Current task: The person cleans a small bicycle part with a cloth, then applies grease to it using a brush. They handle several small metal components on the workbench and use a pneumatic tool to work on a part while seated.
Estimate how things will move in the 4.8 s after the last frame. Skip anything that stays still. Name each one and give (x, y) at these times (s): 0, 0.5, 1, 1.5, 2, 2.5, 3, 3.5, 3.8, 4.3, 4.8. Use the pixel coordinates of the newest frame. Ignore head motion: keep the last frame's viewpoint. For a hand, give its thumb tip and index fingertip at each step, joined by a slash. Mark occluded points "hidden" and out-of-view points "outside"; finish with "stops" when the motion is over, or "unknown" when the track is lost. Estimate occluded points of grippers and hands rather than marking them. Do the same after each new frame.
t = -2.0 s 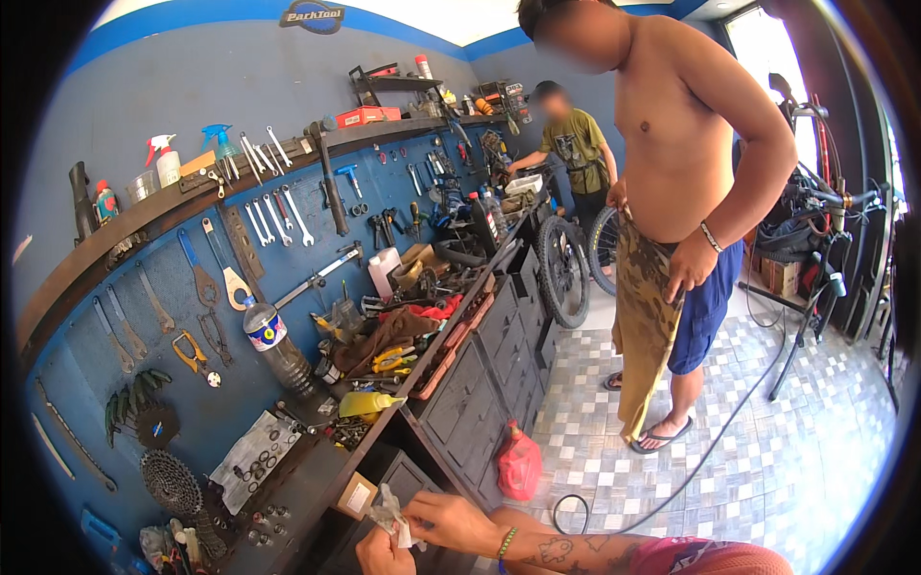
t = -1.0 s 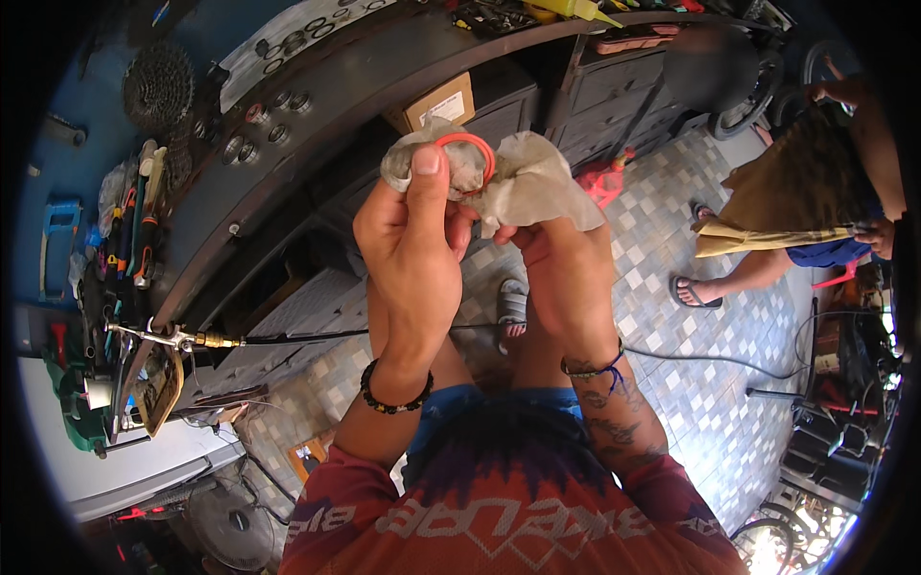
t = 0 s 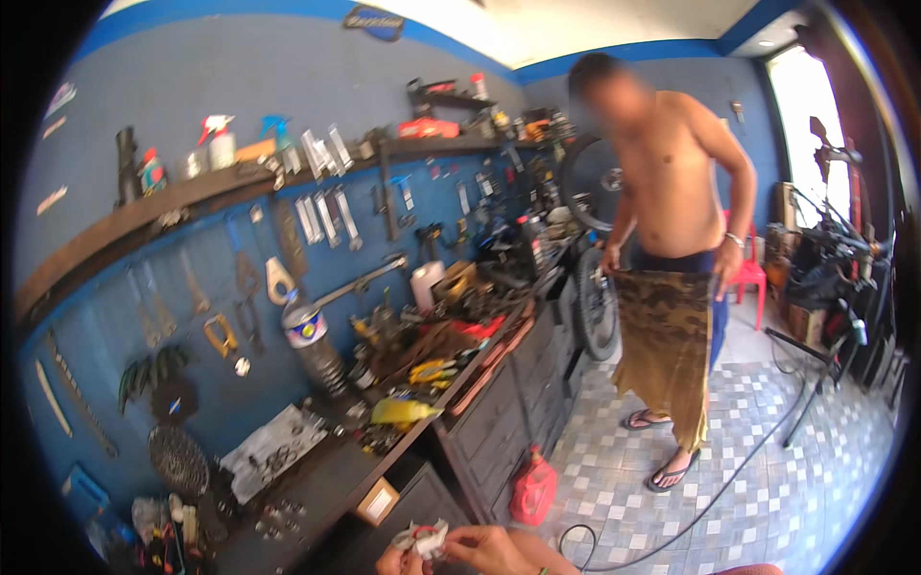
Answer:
stained white wiping cloth: (423, 540) (446, 558) outside outside (366, 565) (361, 556) (360, 558) (375, 565) (395, 564) (404, 564) (403, 554)
red ring spacer: hidden hidden hidden outside (376, 566) (370, 557) (372, 557) hidden hidden hidden (388, 559)
left hand: (415, 548)/(421, 541) (436, 563)/(445, 553) outside outside outside (369, 565)/(369, 557) (371, 570)/(370, 560) outside/(381, 570) (388, 570)/(393, 574) (397, 569)/(400, 566) (371, 558)/(382, 559)
right hand: (446, 544)/(443, 547) (468, 553)/(462, 546) outside (498, 558)/(486, 554) (402, 563)/(395, 555) (390, 558)/(377, 553) (390, 558)/(380, 551) (400, 572)/(397, 566) (415, 574)/(419, 567) (421, 569)/(417, 560) (449, 537)/(451, 534)

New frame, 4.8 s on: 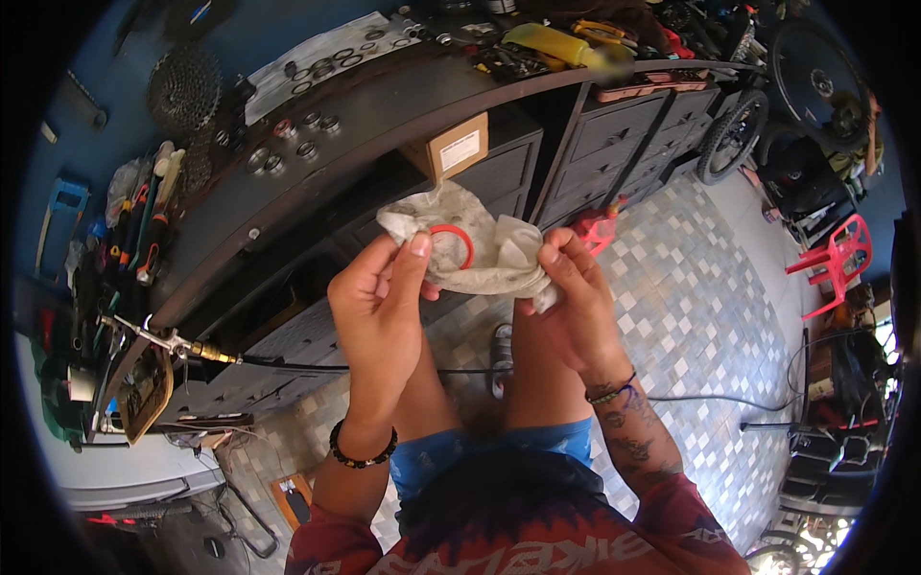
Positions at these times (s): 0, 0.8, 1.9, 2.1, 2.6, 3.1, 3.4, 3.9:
stained white wiping cloth: (472, 247) (456, 232) (446, 254) (460, 262) (450, 271) (462, 298) (457, 272) (460, 298)
red ring spacer: (448, 249) (474, 248) (461, 259) (462, 261) (463, 265) (467, 271) (470, 274) (452, 284)
left hand: (422, 237)/(436, 244) (454, 266)/(453, 267) (448, 284)/(452, 278) (452, 290)/(448, 299) (443, 283)/(442, 288) (456, 303)/(449, 309) (455, 289)/(456, 290) (434, 278)/(448, 289)
right hand: (548, 250)/(551, 247) (486, 262)/(495, 254) (479, 275)/(488, 265) (482, 278)/(489, 265) (473, 282)/(483, 275) (479, 305)/(481, 299) (479, 288)/(485, 281) (494, 291)/(496, 270)

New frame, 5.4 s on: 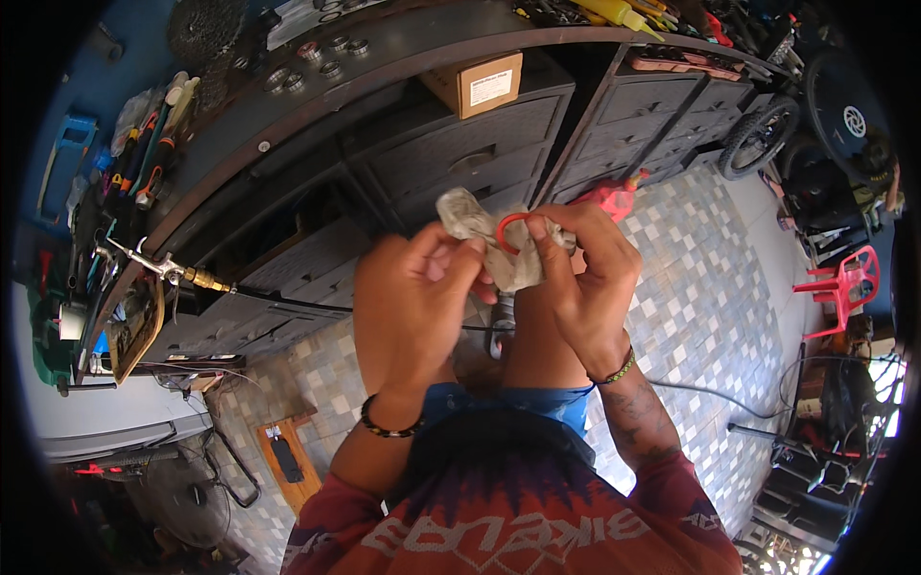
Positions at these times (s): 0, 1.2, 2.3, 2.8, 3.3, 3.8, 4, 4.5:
stained white wiping cloth: (494, 241) (508, 242) (496, 261) (487, 293) (414, 264) (414, 273) (407, 303) (419, 294)
red ring spacer: (515, 233) (510, 212) (499, 252) (473, 262) (404, 252) (417, 198) (499, 16) outside
left hand: (473, 238)/(487, 236) (487, 265)/(492, 247) (463, 256)/(481, 261) (457, 253)/(446, 268) (389, 260)/(396, 268) (370, 297)/(370, 305) (366, 321)/(369, 326) (380, 314)/(381, 306)
right hand: (532, 227)/(537, 217) (522, 231)/(531, 215) (536, 265)/(536, 236) (469, 275)/(471, 260) (409, 254)/(413, 251) (416, 190)/(405, 201) (479, 16)/(475, 18) (443, 38)/(435, 4)

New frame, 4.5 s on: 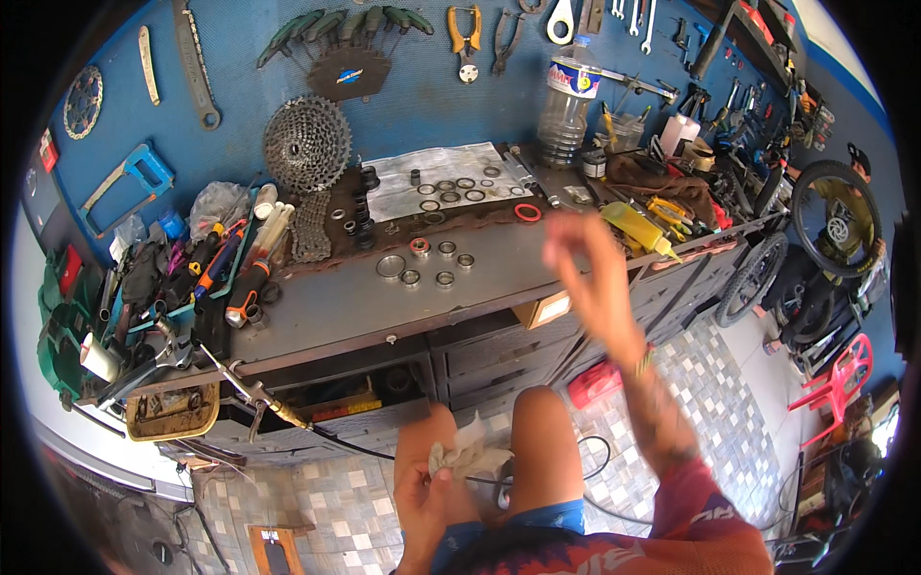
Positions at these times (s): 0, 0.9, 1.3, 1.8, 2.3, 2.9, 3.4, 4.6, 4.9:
stained white wiping cloth: (468, 454) (507, 424) (452, 455) (668, 203) (618, 191) stops
black bottom bracket cups: (368, 178) (368, 178) (368, 178) (368, 178) (368, 178) (382, 172) (378, 172) (521, 264) (524, 261)
left hand: (446, 471)/(445, 464) (532, 478)/(525, 438) (455, 466)/(456, 450) (500, 491)/(511, 480) (492, 483)/(511, 474) (505, 467)/(522, 454) (506, 471)/(520, 458) stops
right hand: (542, 272)/(541, 240) (525, 414)/(502, 432) (472, 483)/(467, 470) (655, 212)/(658, 192) (471, 196)/(472, 183) (393, 183)/(396, 156) (382, 182)/(385, 161) (518, 278)/(514, 231) (519, 272)/(519, 223)

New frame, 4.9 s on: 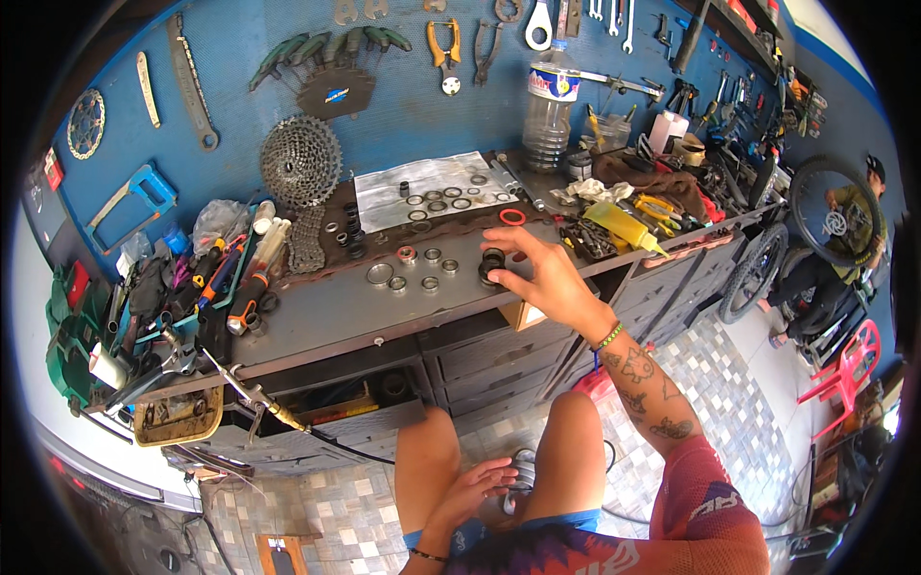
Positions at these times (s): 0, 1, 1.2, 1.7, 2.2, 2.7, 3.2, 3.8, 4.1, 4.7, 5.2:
white paper cup: (108, 367) (103, 367) (87, 346) (351, 534) (432, 570) (463, 510) (504, 522) (505, 528) (500, 519) (503, 520) (495, 499)
left hand: (496, 473)/(508, 464) (102, 356)/(71, 360) (89, 342)/(70, 337) outside/(312, 494) outside (470, 537)/(452, 477) (500, 541)/(498, 493) (497, 545)/(498, 499) (493, 541)/(493, 493) (493, 539)/(494, 496) (524, 532)/(491, 475)
right hand: (490, 279)/(486, 232) (500, 260)/(507, 226) (496, 265)/(505, 227) (486, 271)/(497, 225) (484, 277)/(496, 232) (472, 271)/(491, 224) (466, 266)/(497, 213) (466, 266)/(498, 212) (464, 268)/(497, 213) (465, 265)/(497, 211) (474, 278)/(494, 228)

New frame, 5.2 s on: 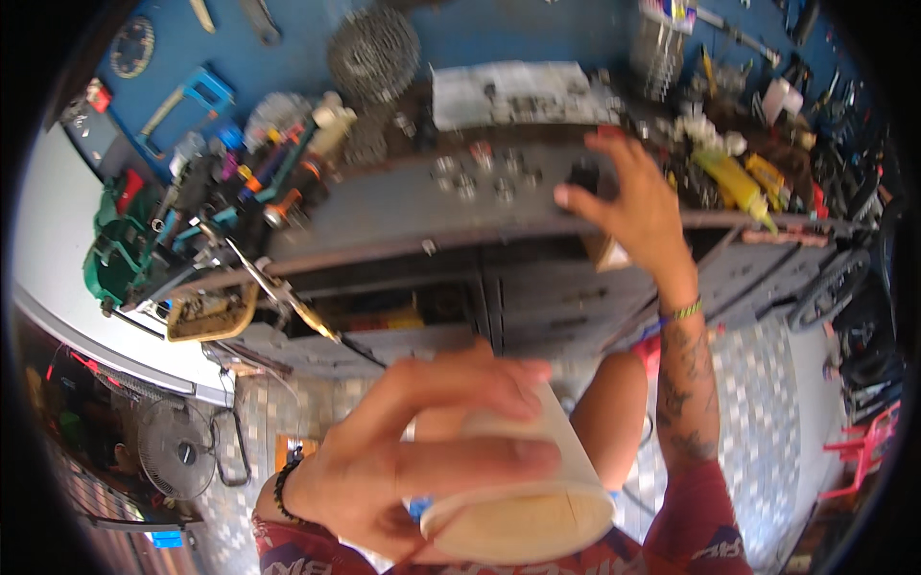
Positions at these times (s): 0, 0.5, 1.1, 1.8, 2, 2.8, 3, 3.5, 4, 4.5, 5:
white paper cup: (518, 482) (553, 506) outside (329, 194) (323, 196) (329, 178) stops
small grease tin: hidden (707, 92) (707, 92) (707, 92) (707, 92) (687, 101) (693, 98) (634, 172) stops
right hand: (564, 194)/(596, 141) (561, 201)/(594, 146) (557, 203)/(593, 146) (710, 81)/(732, 83) (727, 82)/(747, 71) (683, 102)/(705, 69) (696, 91)/(717, 63) (654, 154)/(666, 122) (648, 120)/(629, 61) (591, 147)/(532, 114) (700, 152)/(697, 142)

